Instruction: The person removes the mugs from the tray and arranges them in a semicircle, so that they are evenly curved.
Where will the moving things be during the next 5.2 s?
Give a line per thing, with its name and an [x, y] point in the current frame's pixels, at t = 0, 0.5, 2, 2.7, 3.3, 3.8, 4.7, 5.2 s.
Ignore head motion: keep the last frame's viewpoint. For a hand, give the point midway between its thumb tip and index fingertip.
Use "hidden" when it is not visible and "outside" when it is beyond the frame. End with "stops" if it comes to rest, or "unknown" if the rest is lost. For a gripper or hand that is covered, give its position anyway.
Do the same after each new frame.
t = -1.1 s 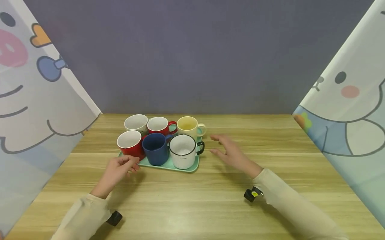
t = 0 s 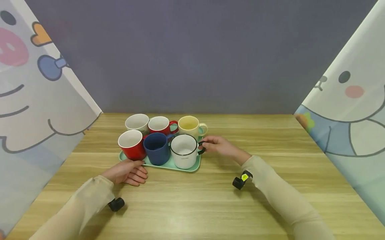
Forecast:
white mug with black rim and handle: [184, 151] [184, 152] [220, 140] [224, 140] [221, 142] stops
right hand: [200, 147] [200, 148] [240, 138] [243, 139] [240, 140] [241, 139] [229, 117] [206, 116]

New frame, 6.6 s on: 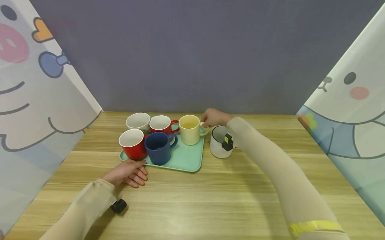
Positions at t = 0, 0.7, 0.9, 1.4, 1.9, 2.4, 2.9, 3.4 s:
pale yellow mug: [189, 129] [193, 124] [195, 121] [205, 113] [221, 113] [233, 116] [239, 122] [237, 125]
right hand: [202, 126] [206, 121] [208, 118] [220, 112] [236, 112] [249, 117] [254, 124] [252, 129]

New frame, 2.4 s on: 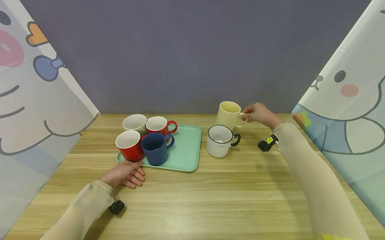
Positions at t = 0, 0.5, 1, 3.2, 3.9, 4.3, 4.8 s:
pale yellow mug: [228, 115] [234, 121] [232, 124] stops
right hand: [244, 116] [249, 123] [247, 128] [200, 120] [171, 135] [166, 137] [163, 138]

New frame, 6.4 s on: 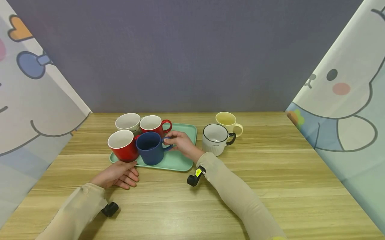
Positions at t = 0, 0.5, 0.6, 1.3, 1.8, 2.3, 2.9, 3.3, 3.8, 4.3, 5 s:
dark blue mug: [150, 148] [150, 149] [150, 148] [154, 139] [159, 132] [166, 125] [184, 113] [200, 105] [218, 100] [232, 99] [246, 101]
right hand: [162, 142] [162, 142] [162, 141] [167, 133] [174, 126] [182, 119] [201, 108] [219, 101] [236, 98] [251, 97] [266, 102]

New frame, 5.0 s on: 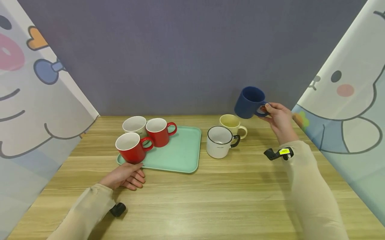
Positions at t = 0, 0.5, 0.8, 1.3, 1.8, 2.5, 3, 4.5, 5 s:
dark blue mug: [249, 103] [254, 111] [253, 117] [250, 123] [247, 128] stops
right hand: [269, 103] [273, 112] [271, 118] [268, 124] [264, 128] [264, 131] [263, 130] [240, 111] [218, 112]

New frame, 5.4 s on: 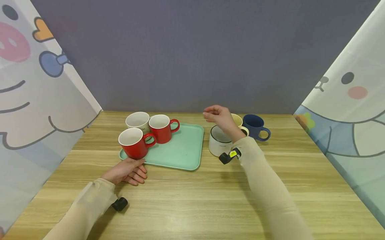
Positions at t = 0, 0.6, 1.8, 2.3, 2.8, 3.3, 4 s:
red mug with white interior: [161, 129] [161, 129] [160, 129] [161, 129] [163, 126] [171, 113] [190, 102]
right hand: [204, 112] [182, 114] [171, 123] [172, 128] [174, 125] [183, 113] [202, 102]

